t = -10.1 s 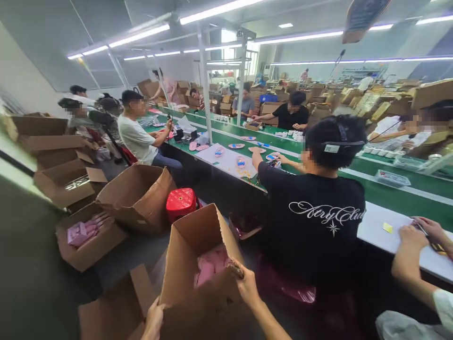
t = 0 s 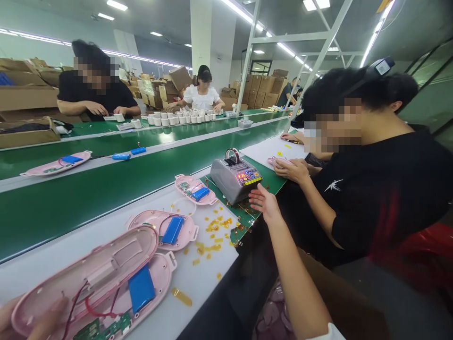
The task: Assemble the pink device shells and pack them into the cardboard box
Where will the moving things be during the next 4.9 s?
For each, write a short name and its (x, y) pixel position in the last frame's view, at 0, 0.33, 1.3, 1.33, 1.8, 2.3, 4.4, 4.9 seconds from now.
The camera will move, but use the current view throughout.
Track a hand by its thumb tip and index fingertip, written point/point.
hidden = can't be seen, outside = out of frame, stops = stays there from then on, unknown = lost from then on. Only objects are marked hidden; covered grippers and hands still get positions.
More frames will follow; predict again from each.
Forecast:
pink shell cover with wires: hidden hidden (130, 264) (130, 264) (143, 257) (148, 286) (134, 181) (134, 181)
pink shell base with battery and circuit board: (124, 304) (124, 304) (124, 304) (124, 304) (124, 304) (126, 334) (135, 187) (135, 187)
pink shell base with battery and circuit board: outside outside outside outside outside outside hidden (127, 328)
right hand: (255, 186)/(252, 194) (249, 195)/(254, 198) (66, 303)/(78, 301) (68, 302)/(78, 301) (74, 294)/(93, 270) outside/(75, 328) unknown

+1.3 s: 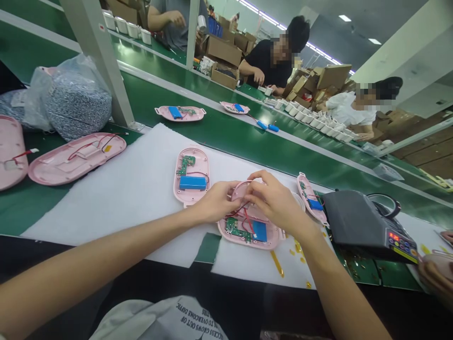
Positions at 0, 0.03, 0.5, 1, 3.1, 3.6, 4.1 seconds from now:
pink shell cover with wires: (246, 197) (245, 198) (253, 201) (250, 222) (270, 146) stops
pink shell base with battery and circuit board: (249, 231) (249, 231) (249, 231) (243, 236) (269, 151) stops
pink shell cover with wires: hidden hidden hidden hidden hidden (324, 246) (281, 214)
pink shell base with battery and circuit board: (180, 113) (180, 113) (180, 113) (180, 113) hidden (263, 240) (253, 240)
left hand: (245, 202)/(249, 202) (245, 202)/(248, 202) (246, 203)/(250, 197) (236, 216)/(252, 218) unknown
right hand: (248, 194)/(250, 198) (248, 194)/(249, 198) (250, 193)/(258, 188) (256, 230)/(249, 211) unknown

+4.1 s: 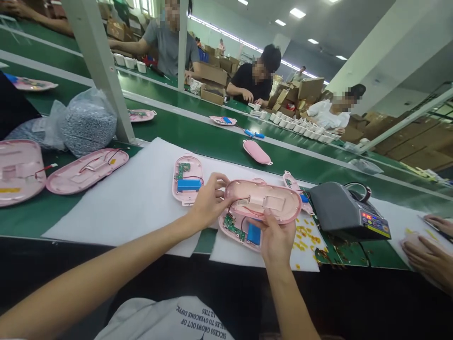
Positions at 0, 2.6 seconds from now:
pink shell cover with wires: (263, 201) (250, 204)
left hand: (239, 196)/(230, 185) (248, 201)/(238, 197)
right hand: (267, 208)/(278, 194) (369, 231)/(365, 238)

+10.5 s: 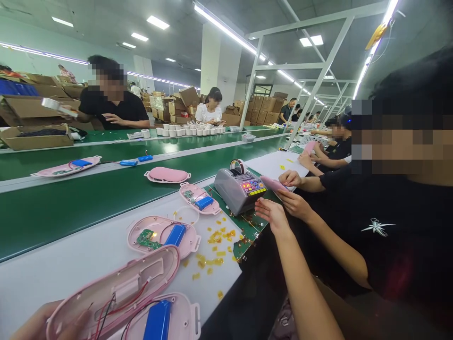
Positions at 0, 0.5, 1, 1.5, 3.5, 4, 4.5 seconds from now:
pink shell cover with wires: hidden hidden (88, 311) (104, 304) hidden hidden (122, 204)
right hand: (258, 197)/(258, 201) (258, 204)/(261, 206) (77, 308)/(80, 319) (95, 292)/(113, 275) unknown

